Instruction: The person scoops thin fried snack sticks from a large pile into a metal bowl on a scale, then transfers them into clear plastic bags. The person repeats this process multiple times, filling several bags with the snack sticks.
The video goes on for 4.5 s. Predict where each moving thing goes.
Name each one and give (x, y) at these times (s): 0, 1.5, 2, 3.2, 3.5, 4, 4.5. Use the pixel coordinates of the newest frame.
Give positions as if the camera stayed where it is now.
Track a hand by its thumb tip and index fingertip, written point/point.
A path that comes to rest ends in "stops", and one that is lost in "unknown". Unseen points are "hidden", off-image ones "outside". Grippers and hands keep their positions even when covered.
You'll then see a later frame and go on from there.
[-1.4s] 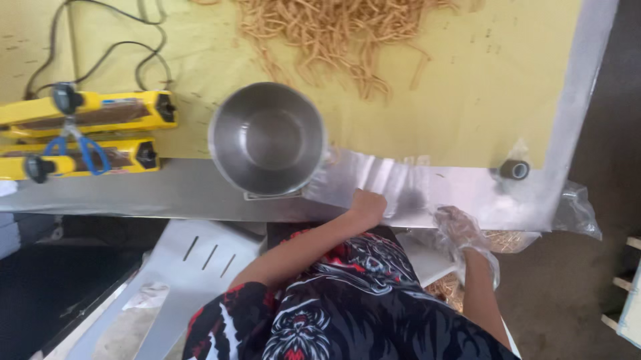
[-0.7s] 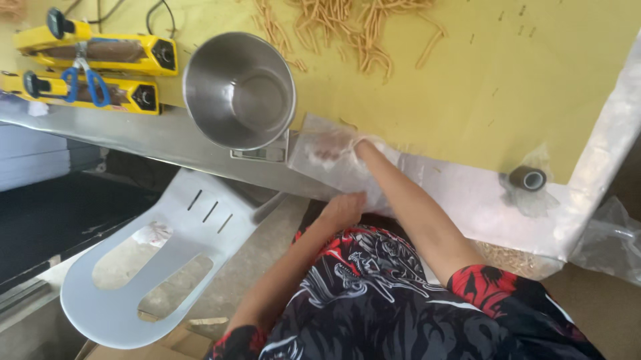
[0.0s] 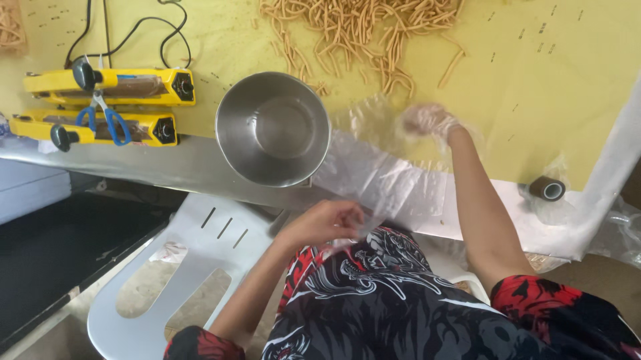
clear plastic bag: (366, 185) outside (399, 20) (388, 4) (362, 7) outside (330, 10)
handful of fried snack sticks: hidden outside (500, 2) outside (465, 5) outside outside
left hand: (354, 233)/(356, 220) (345, 4)/outside (391, 33)/(395, 21) (428, 41)/outside (407, 51)/outside (329, 23)/outside (304, 11)/outside
right hand: (411, 110)/(405, 115) outside outside outside (507, 12)/outside (488, 39)/(458, 29) (388, 11)/(355, 3)

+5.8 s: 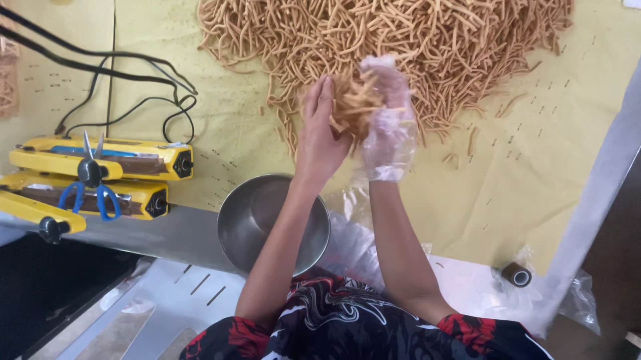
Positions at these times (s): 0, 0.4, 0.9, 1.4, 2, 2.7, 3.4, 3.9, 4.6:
clear plastic bag: (351, 105) (337, 120) (269, 234) (272, 233) (287, 238) (281, 243) stops
handful of fried snack sticks: (349, 110) (336, 121) (270, 232) (271, 235) (287, 237) stops
left hand: (344, 135)/(326, 77) (318, 157)/(303, 85) (234, 290)/(239, 230) (252, 254)/(269, 215) (291, 281)/(312, 246) (249, 309)/(243, 282) (250, 315)/(243, 292) (270, 308)/(265, 284) (262, 302)/(254, 277)
right hand: (372, 108)/(394, 73) (414, 152)/(430, 114) (431, 190)/(443, 170) (416, 183)/(426, 168) (362, 149)/(395, 128) (386, 135)/(392, 133) (389, 149)/(393, 150) (324, 235)/(324, 211) (410, 121)/(426, 123)

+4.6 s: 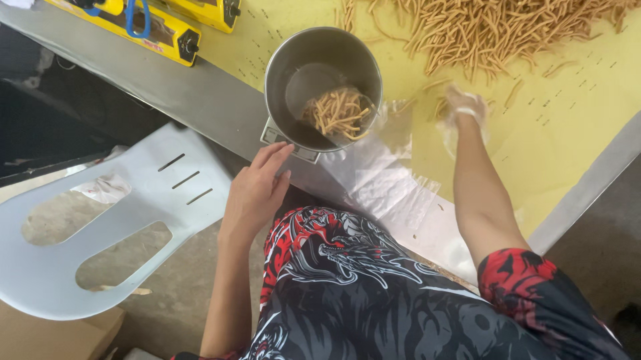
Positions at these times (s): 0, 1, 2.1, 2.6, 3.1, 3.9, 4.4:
clear plastic bag: (339, 112) (339, 112) outside outside outside hidden hidden
handful of fried snack sticks: (338, 112) (338, 112) outside outside outside hidden hidden
left hand: (287, 175)/(289, 146) (291, 174)/(293, 146) outside unknown
right hand: (449, 87)/(460, 97) (432, 133)/(435, 128) (446, 119)/(447, 114) (420, 95)/(424, 89) (433, 134)/(439, 123) (448, 266)/(453, 257) (434, 247)/(442, 239)

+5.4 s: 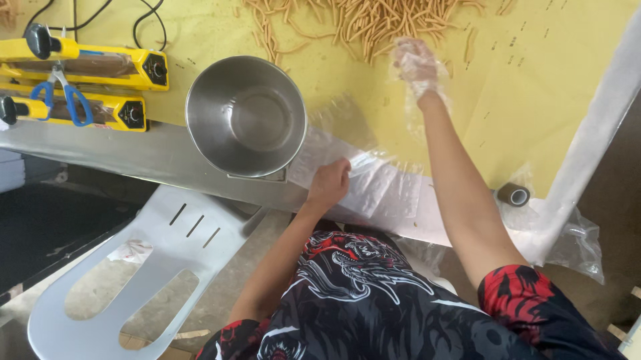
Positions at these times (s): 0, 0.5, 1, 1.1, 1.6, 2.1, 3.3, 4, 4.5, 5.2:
clear plastic bag: (346, 170) (394, 94) outside outside outside outside outside outside outside (232, 17)
left hand: (345, 172)/(346, 170) (393, 103)/(394, 81) outside outside outside outside outside (352, 6)/outside (349, 5)/outside (238, 115)/outside
right hand: (400, 56)/(397, 50) (521, 13)/(506, 14) outside outside outside outside (441, 62)/(412, 72) outside outside (496, 8)/(517, 4)

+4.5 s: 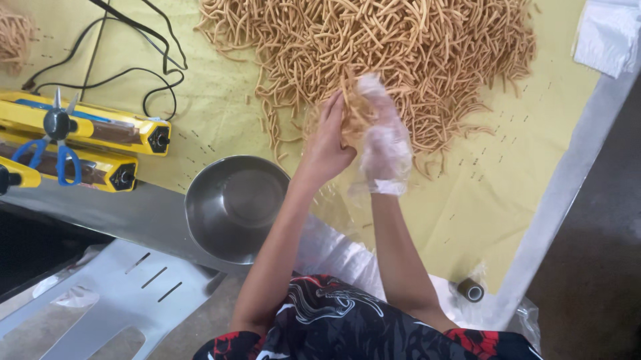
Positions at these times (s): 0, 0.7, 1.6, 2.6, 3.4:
clear plastic bag: (353, 115) (266, 202) (274, 203) (277, 200) (293, 195)
handful of fried snack sticks: (351, 118) (264, 200) (273, 203) (276, 202) (291, 196)
small bunch of fried snack sticks: hidden hidden hidden (429, 134) (309, 197)
left hand: (346, 148)/(341, 92) (252, 299)/(275, 226) (273, 245)/(266, 196) (257, 236)/(262, 197) (266, 215)/(271, 181)
right hand: (377, 127)/(375, 91) (460, 140)/(475, 138) (395, 158)/(417, 134) (420, 150)/(431, 149) (298, 194)/(304, 175)

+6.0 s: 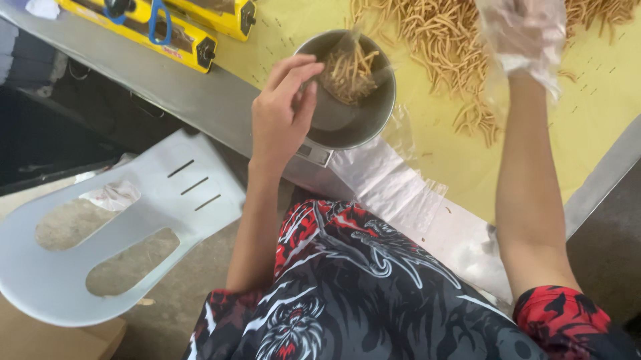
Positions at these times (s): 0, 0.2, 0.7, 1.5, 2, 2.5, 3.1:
clear plastic bag: (351, 72) (351, 72) (351, 72) (351, 72) (351, 72) (351, 72) (388, 79)
handful of fried snack sticks: (350, 75) (350, 75) (350, 75) (350, 75) (350, 75) (350, 75) (387, 84)
small bunch of fried snack sticks: hidden hidden hidden (512, 54) (444, 2) hidden hidden
left hand: (308, 86)/(315, 68) (268, 98)/(273, 78) (260, 67)/(264, 47) (275, 52)/(278, 32) (279, 60)/(282, 41) (310, 49)/(315, 28) (396, 33)/(407, 19)

